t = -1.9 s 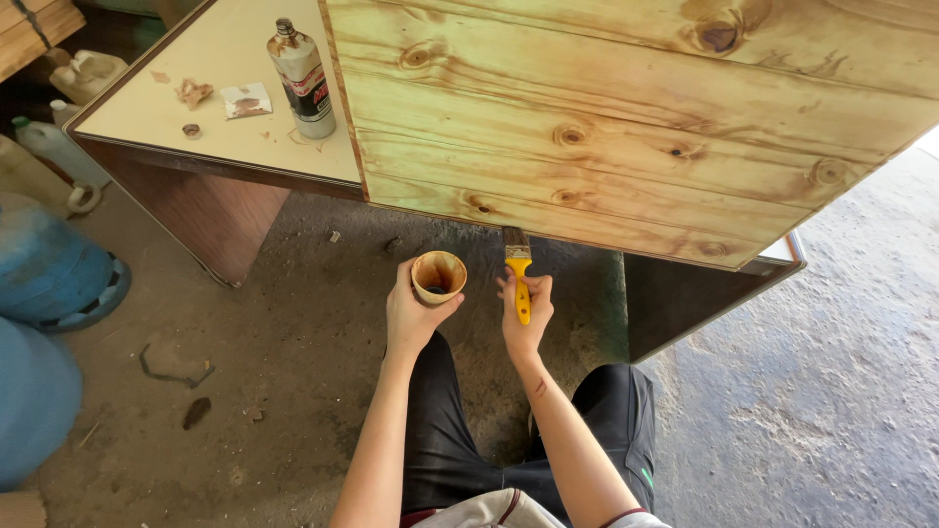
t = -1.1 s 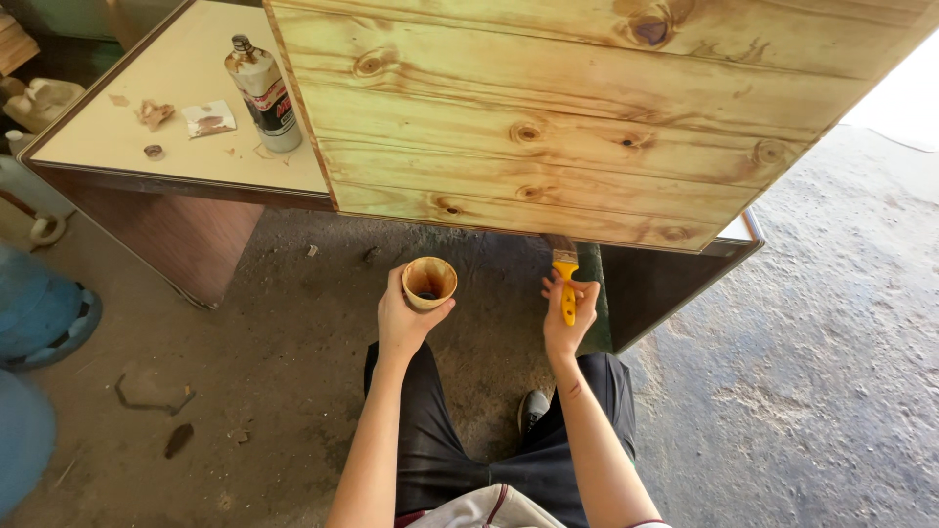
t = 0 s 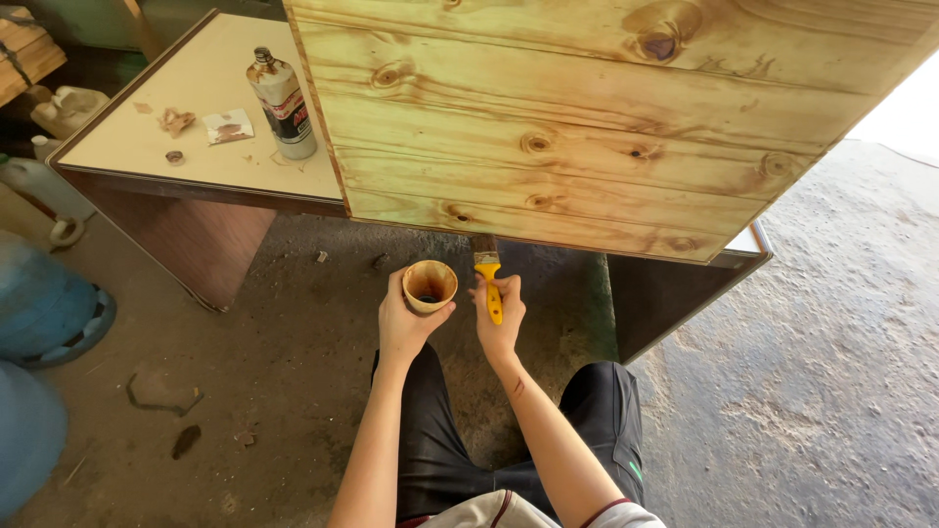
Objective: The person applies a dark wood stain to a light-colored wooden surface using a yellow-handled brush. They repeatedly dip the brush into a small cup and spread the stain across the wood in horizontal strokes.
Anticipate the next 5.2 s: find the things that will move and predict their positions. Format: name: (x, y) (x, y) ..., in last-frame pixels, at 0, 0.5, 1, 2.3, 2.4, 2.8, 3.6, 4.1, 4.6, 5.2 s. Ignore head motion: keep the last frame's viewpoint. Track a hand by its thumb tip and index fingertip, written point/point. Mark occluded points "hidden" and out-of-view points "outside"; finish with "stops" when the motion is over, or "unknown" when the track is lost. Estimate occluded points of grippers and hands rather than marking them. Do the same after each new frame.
small paper cup of stain: (428, 286) (446, 289) (460, 290) (525, 289) (532, 290) (541, 291) stops
yellow-handled paintbrush: (489, 277) (547, 282) (602, 289) (615, 290) (627, 291) (676, 294) (683, 301) (700, 302) (729, 305) (658, 298)
left hand: (458, 305)/(417, 270) (472, 308)/(433, 273) (488, 311)/(450, 275) (549, 315)/(516, 271) (554, 316)/(522, 272) (563, 317)/(532, 272) (566, 318)/(535, 273) stops
right hand: (483, 281)/(492, 284) (540, 284)/(548, 287) (596, 289)/(603, 293) (611, 292)/(619, 294) (619, 292)/(629, 295) (673, 294)/(681, 297) (680, 302)/(689, 304) (699, 299)/(709, 302) (731, 303)/(743, 306) (658, 300)/(670, 300)

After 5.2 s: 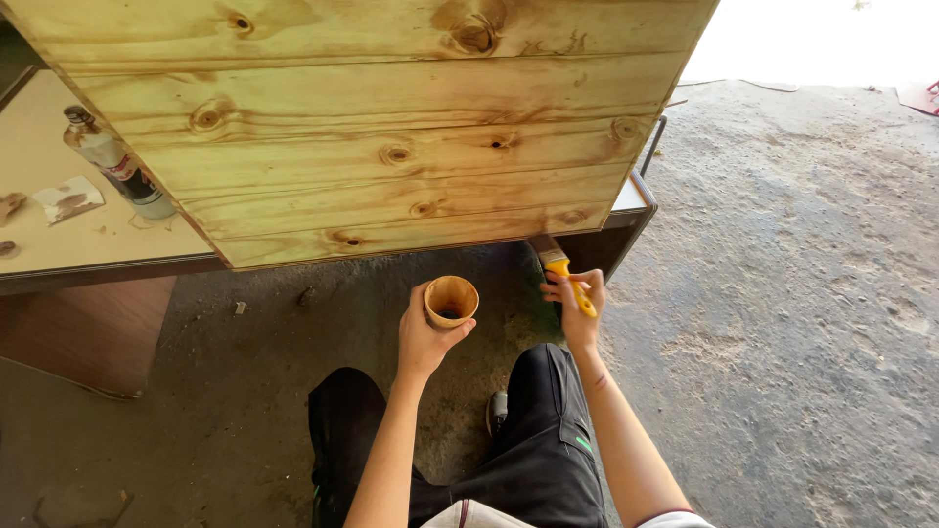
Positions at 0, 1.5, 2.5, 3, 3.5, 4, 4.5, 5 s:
small paper cup of stain: (450, 301) (391, 324) (353, 351) (353, 347) (330, 341) (301, 345) (232, 365) (166, 371)
yellow-handled paintbrush: (562, 274) (464, 292) (362, 332) (367, 326) (371, 312) (380, 301) (328, 298) (269, 303)
left hand: (477, 324)/(440, 285) (419, 344)/(379, 309) (385, 369)/(343, 332) (382, 364)/(340, 330) (361, 353)/(315, 326) (334, 360)/(281, 334) (273, 376)/(210, 356) (215, 378)/(139, 364)
right hand: (562, 276)/(573, 273) (468, 289)/(474, 289) (350, 341)/(355, 338) (365, 328)/(368, 328) (372, 319)/(374, 314) (382, 309)/(388, 305) (330, 308)/(336, 301) (268, 309)/(277, 301)

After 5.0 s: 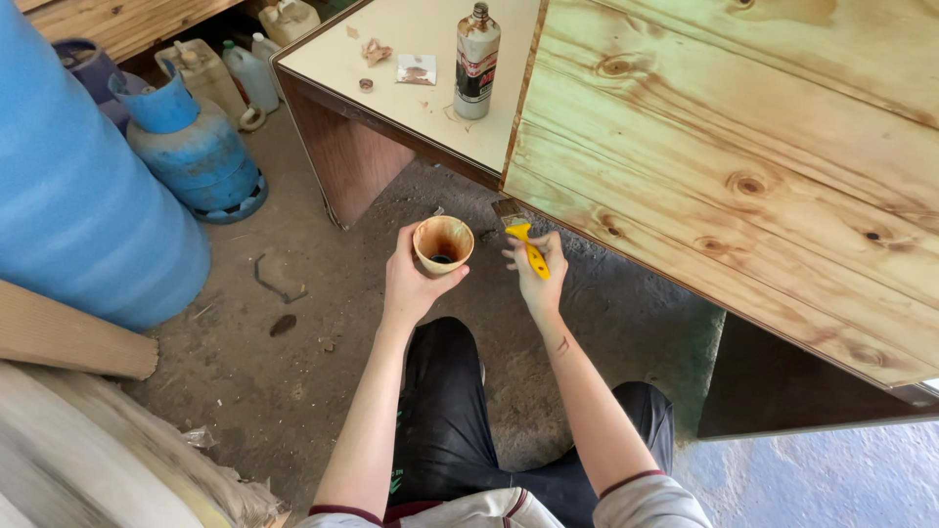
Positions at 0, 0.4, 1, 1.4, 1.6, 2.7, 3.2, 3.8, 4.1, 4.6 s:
small paper cup of stain: (442, 245) (438, 245) (452, 246) (464, 247) (482, 248) (507, 263) (522, 270) (528, 274) (530, 277) (536, 280)
yellow-handled paintbrush: (522, 238) (504, 232) (526, 237) (549, 246) (563, 251) (581, 272) (625, 290) (665, 319) (614, 293) (670, 312)
left hand: (468, 273)/(428, 227) (464, 271)/(424, 226) (476, 275)/(440, 228) (487, 275)/(452, 229) (504, 276)/(470, 228) (528, 294)/(498, 244) (542, 303)/(513, 251) (548, 307)/(519, 255) (550, 309)/(522, 258) (554, 312)/(527, 261)
right hand: (518, 242)/(528, 240) (496, 235)/(507, 233) (519, 235)/(527, 236) (544, 245)/(552, 247) (556, 251)/(563, 254) (572, 274)/(582, 278) (620, 289)/(627, 294) (661, 319)/(667, 328) (608, 296)/(618, 301) (666, 312)/(672, 319)

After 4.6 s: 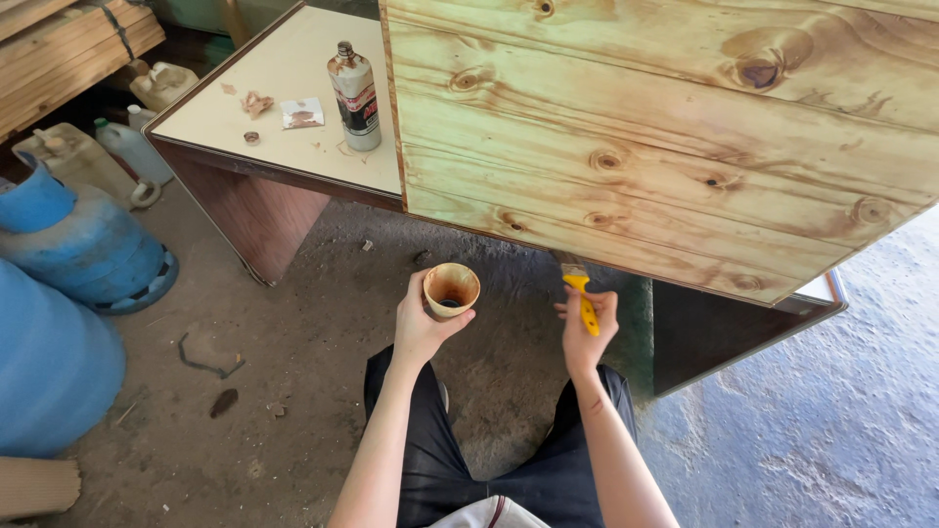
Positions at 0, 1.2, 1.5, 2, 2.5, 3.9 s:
small paper cup of stain: (450, 290) (520, 336) (513, 346) (506, 346) (507, 341) (690, 323)
yellow-handled paintbrush: (580, 289) (569, 313) (535, 331) (520, 333) (524, 328) (817, 368)
left hand: (474, 316)/(438, 274) (540, 370)/(515, 314) (532, 379)/(509, 324) (528, 378)/(503, 323) (529, 372)/(502, 320) (698, 367)/(688, 303)
right hand: (576, 290)/(583, 295) (573, 300)/(573, 308) (528, 324)/(535, 325) (512, 332)/(518, 330) (524, 328)/(527, 329) (838, 388)/(817, 372)

